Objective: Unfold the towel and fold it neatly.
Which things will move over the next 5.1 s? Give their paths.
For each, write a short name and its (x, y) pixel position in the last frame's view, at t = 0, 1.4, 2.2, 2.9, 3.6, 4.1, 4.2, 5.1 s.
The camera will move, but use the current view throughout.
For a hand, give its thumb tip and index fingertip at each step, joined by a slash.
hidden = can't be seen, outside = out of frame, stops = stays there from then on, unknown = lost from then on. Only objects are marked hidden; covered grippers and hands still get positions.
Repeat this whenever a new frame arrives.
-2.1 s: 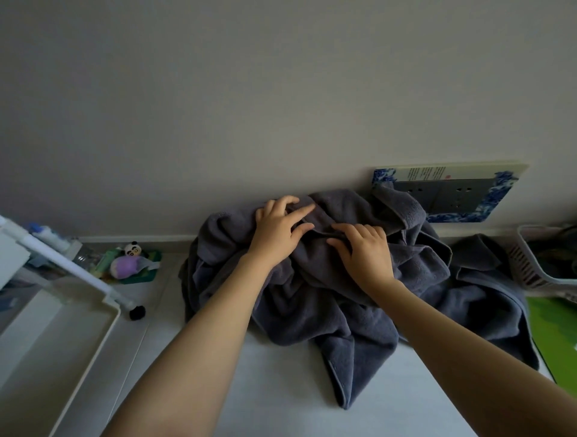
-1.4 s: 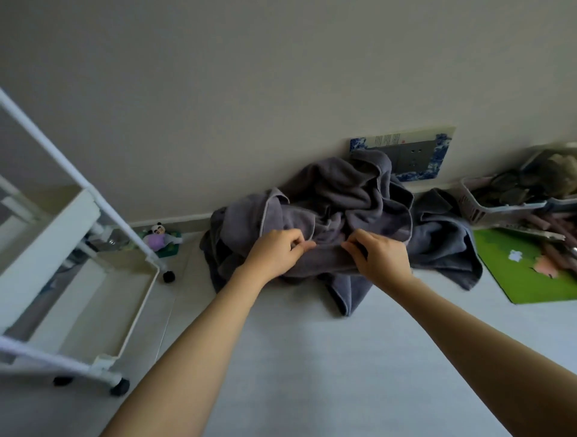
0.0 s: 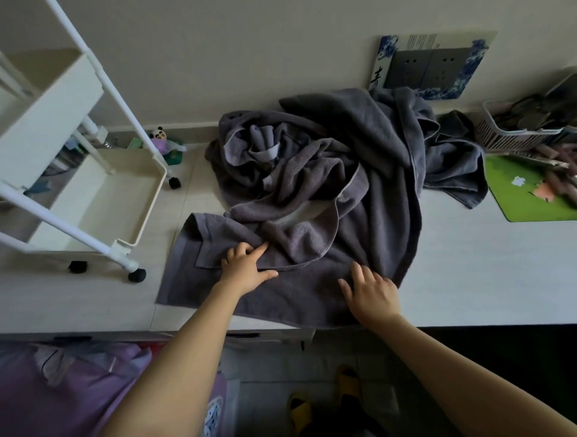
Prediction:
gray-purple towel: (316, 239) (294, 235) (308, 238) (338, 230) (347, 210) (422, 206) (428, 219) (414, 247)
left hand: (278, 269)/(266, 239) (232, 210)/(223, 201) (335, 226)/(319, 213) (382, 230)/(362, 215) (356, 145)/(331, 156) (484, 112)/(469, 117) (507, 150)/(491, 153) (471, 196)/(460, 189)
right hand: (341, 282)/(355, 274) (262, 202)/(262, 192) (388, 242)/(414, 235) (468, 269)/(476, 260) (411, 178)/(411, 185) (573, 189)/(551, 199) outside/(567, 228) (493, 210)/(495, 210)

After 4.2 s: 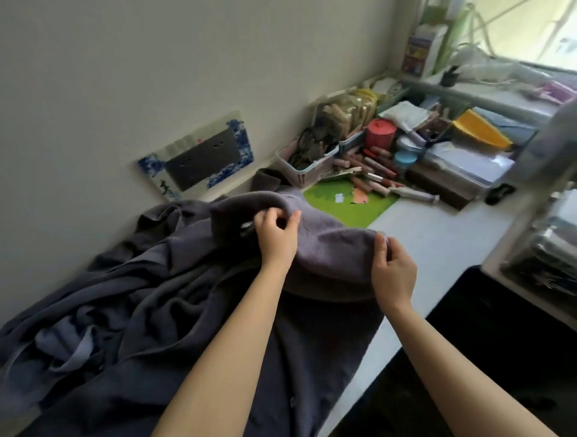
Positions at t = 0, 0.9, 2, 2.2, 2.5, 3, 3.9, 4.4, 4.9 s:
gray-purple towel: (279, 315) (299, 320) (383, 273) (379, 277) (383, 271) (404, 239) (384, 263) (245, 371) outside
left hand: (298, 211)/(290, 218) (311, 239)/(301, 234) (401, 204)/(392, 201) (396, 211)/(392, 192) (387, 185)/(384, 186) (398, 139)/(389, 110) (354, 148)/(346, 144) (194, 276)/(179, 263) outside
right hand: (380, 235)/(376, 253) (335, 236)/(337, 232) (443, 210)/(444, 209) (436, 215)/(440, 212) (454, 201)/(451, 208) (500, 160)/(496, 167) (428, 176)/(435, 189) (266, 330)/(281, 342) outside

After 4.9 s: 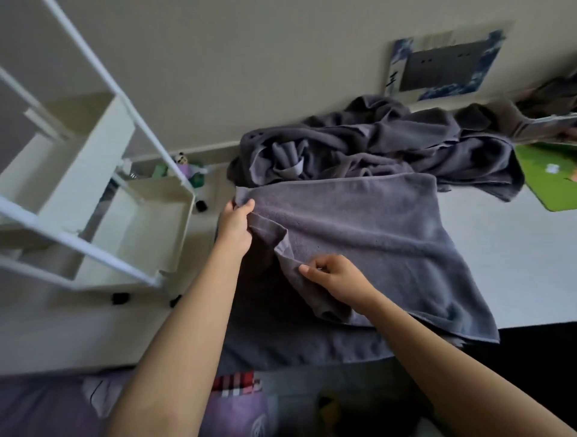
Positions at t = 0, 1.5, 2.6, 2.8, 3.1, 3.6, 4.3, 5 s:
gray-purple towel: (356, 266) (309, 269) (290, 280) (288, 286) (289, 287) (293, 289) (299, 280) (297, 272)
left hand: (255, 203)/(249, 196) (228, 323)/(231, 334) (198, 346)/(199, 362) (196, 352)/(193, 366) (200, 358)/(192, 373) (192, 366)/(190, 384) (194, 340)/(180, 327) (217, 281)/(209, 274)
right hand: (300, 265)/(313, 282) (227, 289)/(219, 293) (198, 289)/(198, 288) (196, 291)/(200, 287) (201, 296)/(207, 291) (193, 295)/(202, 289) (208, 279)/(211, 263) (213, 224)/(223, 216)

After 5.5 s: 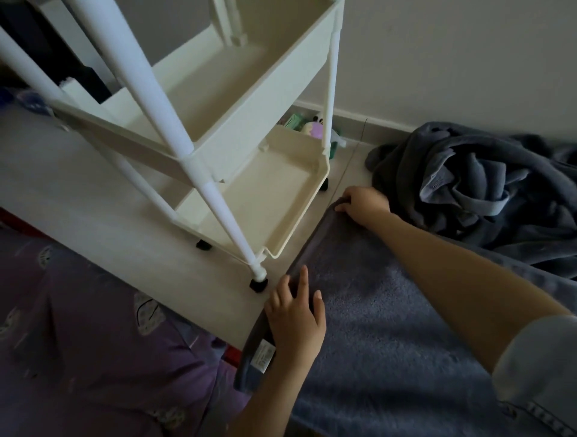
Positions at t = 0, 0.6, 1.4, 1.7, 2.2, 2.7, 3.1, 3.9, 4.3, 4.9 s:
gray-purple towel: (406, 333) (441, 349) (418, 356) (435, 358) (506, 385) (548, 374) (549, 370) (572, 384) (563, 388) (558, 378)
left hand: (317, 292)/(304, 270) (336, 293)/(318, 265) (461, 261)/(457, 230) (467, 262)/(441, 248) (514, 248)/(451, 253) outside outside outside outside/(534, 394) outside/(533, 392)
right hand: (336, 205)/(344, 204) (376, 242)/(379, 221) outside outside outside outside outside outside outside outside

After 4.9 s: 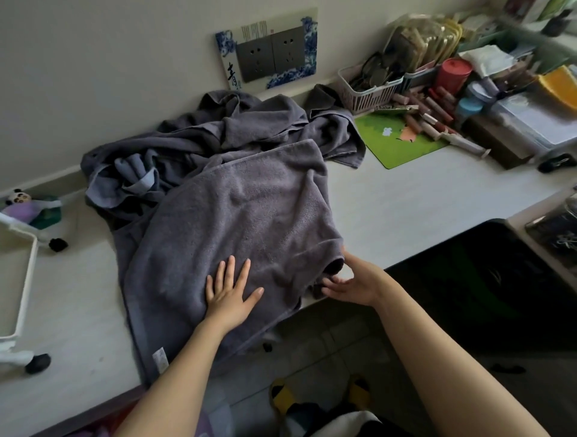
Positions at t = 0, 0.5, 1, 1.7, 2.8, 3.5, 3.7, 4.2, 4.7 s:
gray-purple towel: (230, 243) (245, 247) (253, 248) (257, 250) (255, 254) (252, 253) (258, 250) (294, 226) (309, 234)
left hand: (261, 287)/(246, 257) (261, 286)/(246, 256) (262, 290)/(244, 258) (260, 290)/(248, 259) (214, 314)/(190, 297) (148, 310)/(130, 320) (163, 278)/(152, 276) (350, 218)/(335, 205) (325, 255)/(308, 226)
right hand: (329, 246)/(325, 260) (379, 220)/(385, 203) (388, 232)/(400, 222) (400, 250)/(399, 253) (340, 261)/(344, 236) (266, 278)/(262, 257) (257, 276)/(253, 265) (369, 222)/(344, 228) (357, 248)/(356, 246)

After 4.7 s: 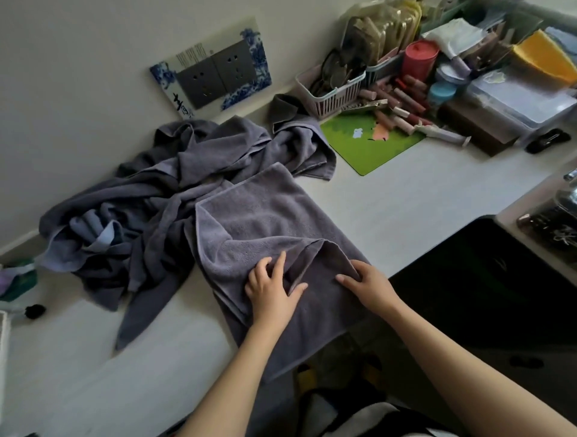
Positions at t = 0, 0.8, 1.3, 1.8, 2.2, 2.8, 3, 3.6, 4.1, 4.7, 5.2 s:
gray-purple towel: (284, 266) (299, 269) (319, 253) (323, 255) (324, 246) (292, 83) (309, 141) (332, 179) (341, 211) (340, 214) (333, 213)
left hand: (304, 286)/(282, 257) (301, 213)/(296, 192) (279, 213)/(273, 207) (284, 200)/(274, 187) (271, 198)/(259, 190) (176, 67)/(168, 61) (176, 72)/(175, 90) (231, 190)/(232, 197) (267, 188)/(258, 187) (265, 204)/(236, 189) (261, 194)/(254, 197)
right hand: (335, 275)/(336, 271) (367, 248)/(367, 248) (385, 198)/(384, 197) (376, 201)/(381, 192) (376, 177)/(384, 176) outside (407, 20)/(423, 22) (411, 137)/(419, 138) (370, 145)/(373, 142) (337, 203)/(333, 188) (288, 247)/(288, 239)

